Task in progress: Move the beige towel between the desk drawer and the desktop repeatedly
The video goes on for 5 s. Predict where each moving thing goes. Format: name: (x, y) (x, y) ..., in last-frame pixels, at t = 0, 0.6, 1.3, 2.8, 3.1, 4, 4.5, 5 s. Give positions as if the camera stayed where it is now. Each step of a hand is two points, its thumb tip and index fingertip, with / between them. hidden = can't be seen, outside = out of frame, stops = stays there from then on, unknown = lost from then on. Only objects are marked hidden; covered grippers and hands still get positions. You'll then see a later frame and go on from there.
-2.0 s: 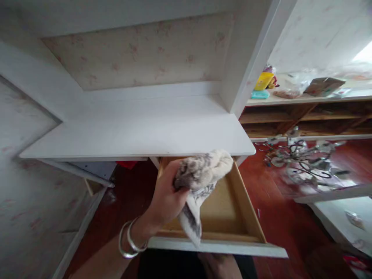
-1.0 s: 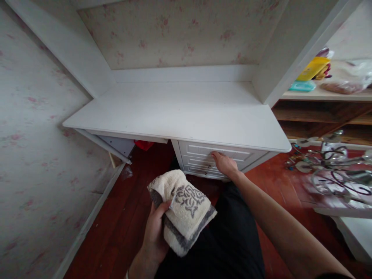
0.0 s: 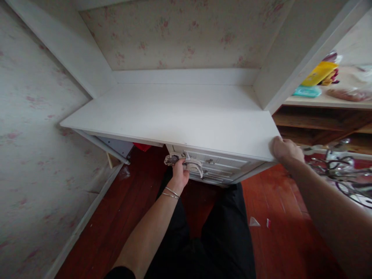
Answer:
beige towel with grey pattern: (184, 164) (190, 157) (232, 161) (188, 157) (189, 156) (246, 174) (216, 173) (191, 164)
left hand: (188, 158)/(185, 156) (188, 154)/(187, 150) (231, 156)/(233, 151) (189, 153)/(186, 147) (188, 155)/(186, 147) (243, 173)/(243, 168) (218, 170)/(218, 167) (191, 161)/(189, 156)

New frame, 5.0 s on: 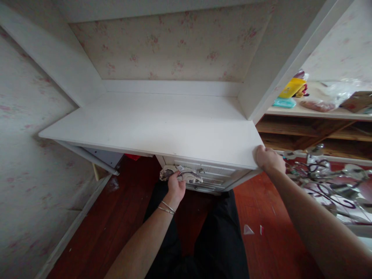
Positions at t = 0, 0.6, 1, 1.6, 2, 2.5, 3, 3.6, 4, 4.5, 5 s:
beige towel with grey pattern: (181, 175) (139, 160) (168, 112) (177, 124) stops
left hand: (181, 171)/(179, 166) (139, 158)/(134, 149) (165, 134)/(173, 121) (179, 131)/(180, 122) (155, 135)/(156, 130) (141, 136)/(144, 131) stops

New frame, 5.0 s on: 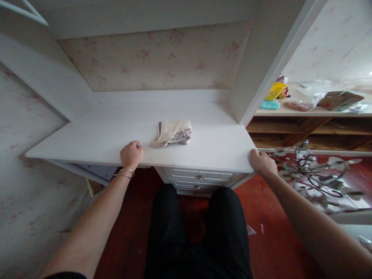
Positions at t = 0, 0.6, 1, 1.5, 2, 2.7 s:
white-fronted wooden drawer: (199, 177) (199, 177) (199, 177) (199, 177) (201, 175) (205, 186)
left hand: (137, 146)/(139, 143) (137, 146)/(138, 143) (137, 146)/(139, 143) (167, 165)/(171, 166) (204, 186)/(205, 179) (204, 203)/(206, 198)

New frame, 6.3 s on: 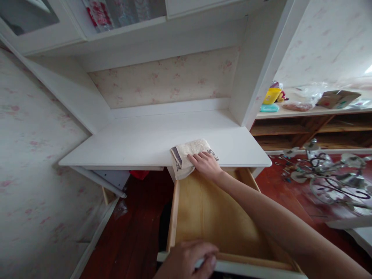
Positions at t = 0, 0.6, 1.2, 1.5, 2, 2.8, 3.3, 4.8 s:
beige towel with grey pattern: (192, 157) (195, 183) (197, 185) (211, 184) (225, 187) (220, 217) (225, 214) (194, 198)
left hand: (212, 262)/(220, 258) (204, 245)/(209, 244) (204, 242)/(208, 236) (204, 240)/(208, 234) (204, 239)/(208, 234) (203, 238)/(207, 238) (203, 236)/(207, 237) (202, 236)/(203, 244)
right hand: (195, 162)/(189, 159) (191, 190)/(185, 184) (192, 194)/(183, 185) (209, 193)/(199, 184) (226, 198)/(220, 190) (221, 241)/(213, 227) (243, 232)/(221, 217) (190, 212)/(181, 201)

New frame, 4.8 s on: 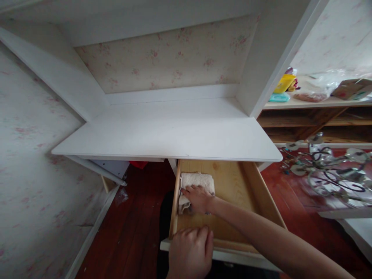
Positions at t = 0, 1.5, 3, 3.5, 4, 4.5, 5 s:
beige towel with grey pattern: (196, 191) (248, 229) (186, 206) (186, 199) (188, 170) (218, 164) (223, 177)
right hand: (192, 205)/(182, 194) (246, 231)/(245, 230) (179, 204)/(180, 208) (181, 193)/(179, 190) (190, 162)/(190, 161) (219, 158)/(223, 154) (222, 173)/(223, 169)

